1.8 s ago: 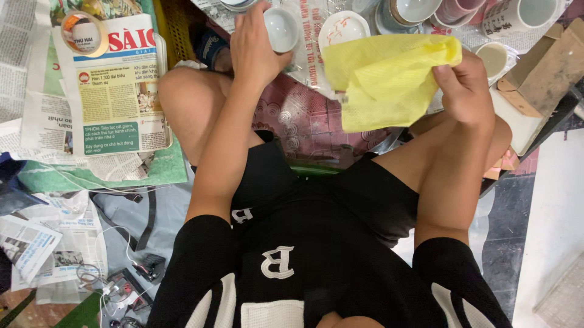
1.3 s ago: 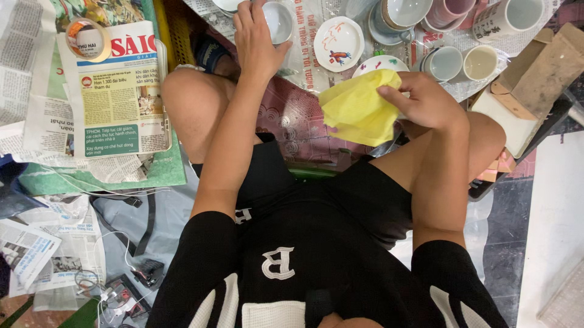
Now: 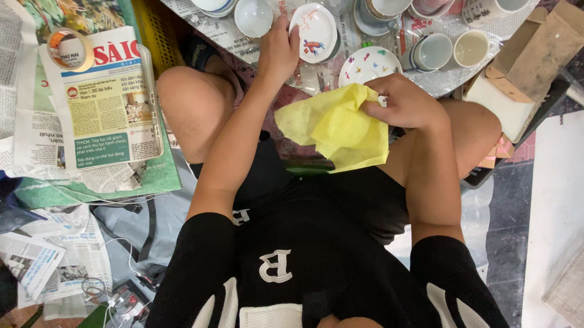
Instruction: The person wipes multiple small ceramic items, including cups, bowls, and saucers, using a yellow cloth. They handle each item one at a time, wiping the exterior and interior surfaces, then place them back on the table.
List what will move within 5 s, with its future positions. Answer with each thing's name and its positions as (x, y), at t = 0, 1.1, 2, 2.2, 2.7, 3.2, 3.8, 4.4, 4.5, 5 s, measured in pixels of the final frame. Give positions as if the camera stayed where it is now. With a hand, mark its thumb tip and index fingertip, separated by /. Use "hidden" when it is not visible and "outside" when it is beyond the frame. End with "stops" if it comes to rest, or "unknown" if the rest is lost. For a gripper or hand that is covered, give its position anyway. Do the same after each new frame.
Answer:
yellow cloth: (339, 126) (308, 53) (297, 33) (304, 42) (299, 34) (313, 42) (327, 36) (330, 49) (332, 48) (327, 51)
left hand: (298, 27)/(290, 28) (284, 52)/(306, 35) (286, 48)/(311, 43) (290, 53)/(318, 48) (243, 37)/(281, 20) (284, 50)/(317, 46) (268, 31)/(264, 25) (327, 71)/(331, 60) (319, 67)/(321, 58) (318, 69)/(314, 63)
right hand: (365, 105)/(359, 100) (290, 126)/(289, 83) (324, 81)/(329, 61) (339, 57)/(350, 33) (366, 39)/(381, 26) (333, 55)/(334, 32) (373, 40)/(374, 29) (353, 49)/(357, 30) (354, 49)/(358, 38) (350, 58)/(351, 55)

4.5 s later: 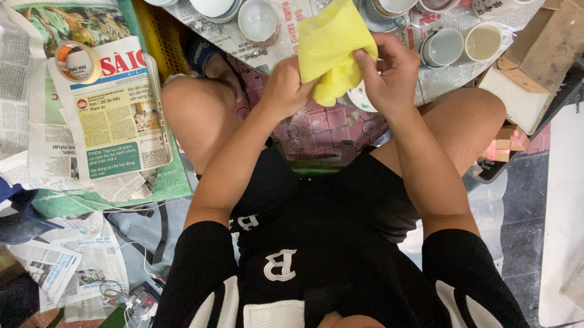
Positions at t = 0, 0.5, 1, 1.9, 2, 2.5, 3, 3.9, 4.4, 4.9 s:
yellow cloth: (335, 51) (330, 54) (344, 52) (298, 65) (298, 63) (332, 62) (322, 49) (326, 48) (332, 51) (336, 56)
left hand: (323, 70)/(325, 60) (322, 72)/(318, 66) (333, 110)/(333, 91) (348, 320)/outside (327, 272)/(337, 313) (325, 63)/(321, 60) (315, 56)/(311, 42) (316, 57)/(313, 44) (302, 47)/(313, 23) (306, 53)/(315, 42)
right hand: (357, 51)/(361, 40) (353, 59)/(355, 56) (371, 47)/(365, 47) (348, 55)/(347, 50) (350, 53)/(349, 47) (360, 53)/(358, 34) (346, 50)/(357, 46) (345, 51)/(348, 56) (350, 49)/(352, 34) (346, 63)/(352, 57)

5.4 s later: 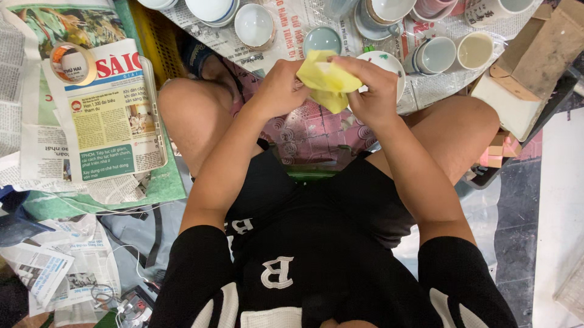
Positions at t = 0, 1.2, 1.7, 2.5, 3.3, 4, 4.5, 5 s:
yellow cloth: (328, 78) (362, 60) (325, 71) (405, 38) (290, 119) (327, 140) (365, 60) (311, 73)
white saucer with red and blue painting: hidden (340, 52) (337, 54) (225, 20) (205, 8) (201, 13) stops
small blue-green dish: (322, 44) (322, 44) (322, 44) (322, 44) (322, 44) (322, 44) (301, 46) hidden
left hand: (311, 84)/(319, 71) (346, 107)/(337, 102) (321, 94)/(311, 78) (201, 21)/(219, 32) (198, 11)/(217, 31) (331, 76)/(316, 25) (318, 68)/(294, 7) (325, 107)/(304, 22)
right hand: (343, 78)/(336, 61) (352, 63)/(365, 43) (366, 64)/(357, 53) (431, 47)/(421, 49) (326, 110)/(319, 100) (348, 121)/(345, 107) (398, 55)/(406, 37) (304, 132)/(293, 94)

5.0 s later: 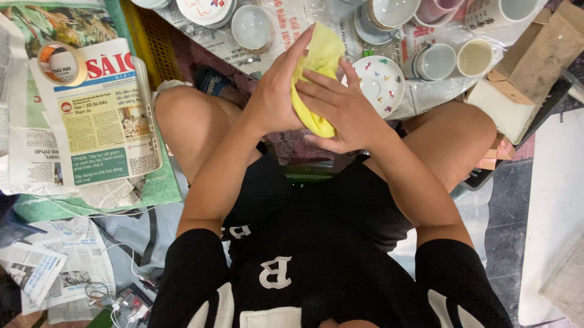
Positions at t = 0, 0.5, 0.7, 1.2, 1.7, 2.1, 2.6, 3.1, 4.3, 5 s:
yellow cloth: (318, 77) (321, 74) (314, 65) (295, 56) (292, 69) (314, 78) (325, 84) (320, 86) (326, 71) (337, 72)
small blue-green dish: hidden hidden hidden (275, 78) (262, 65) (314, 92) (333, 95) (315, 105) hidden hidden
left hand: (331, 112)/(313, 26) (327, 110)/(316, 68) (324, 99)/(313, 55) (308, 67)/(285, 20) (297, 61)/(258, 13) (336, 95)/(322, 48) (310, 78)/(313, 53) (280, 58)/(276, 30) (317, 70)/(320, 70) (314, 63)/(316, 67)
right hand: (309, 136)/(298, 97) (318, 118)/(305, 98) (318, 105)/(319, 91) (328, 138)/(324, 130) (332, 116)/(331, 109) (335, 87)/(334, 66) (348, 75)/(339, 72) (329, 107)/(323, 71) (357, 65)/(365, 59) (372, 56)/(366, 38)

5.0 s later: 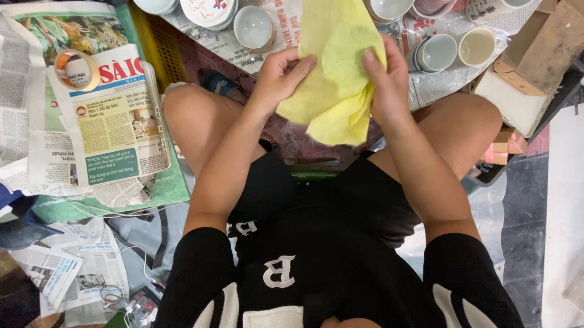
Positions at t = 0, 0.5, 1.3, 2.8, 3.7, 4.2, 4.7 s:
yellow cloth: (336, 71) (329, 95) (317, 99) (328, 82) (324, 79) (321, 71) (330, 70)
left hand: (312, 63)/(315, 67) (327, 80)/(322, 64) (318, 74)/(323, 73) (323, 82)/(322, 82) (316, 78)/(311, 79) (310, 62)/(309, 71) (320, 75)/(315, 67)
right hand: (369, 54)/(363, 37) (334, 84)/(342, 60) (338, 78)/(364, 62) (343, 79)/(342, 56) (343, 81)/(338, 59) (345, 71)/(353, 39) (353, 70)/(354, 45)

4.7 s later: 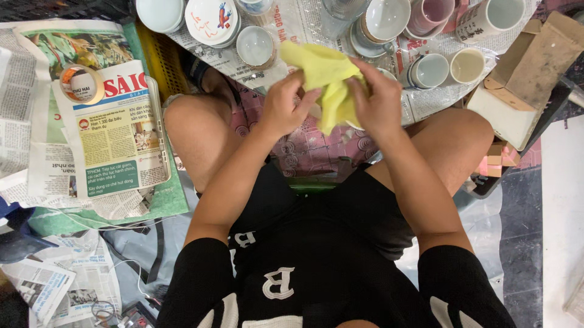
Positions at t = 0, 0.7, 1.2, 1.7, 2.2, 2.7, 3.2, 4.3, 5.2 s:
yellow cloth: (328, 82) (324, 86) (327, 65) (329, 96) (326, 88) (327, 104) (323, 77) (328, 72) (327, 95)
left hand: (318, 87)/(313, 79) (312, 81)/(312, 72) (315, 85)/(309, 79) (318, 87)/(308, 83) (314, 84)/(306, 79) (318, 89)/(312, 85) (310, 79)/(325, 66) (310, 90)/(321, 66) (315, 83)/(312, 73)
right hand: (350, 82)/(351, 58) (331, 97)/(346, 53) (343, 88)/(343, 73) (342, 84)/(351, 90) (337, 86)/(345, 82) (338, 86)/(346, 89) (334, 89)/(341, 79) (344, 85)/(351, 77) (344, 87)/(344, 85)

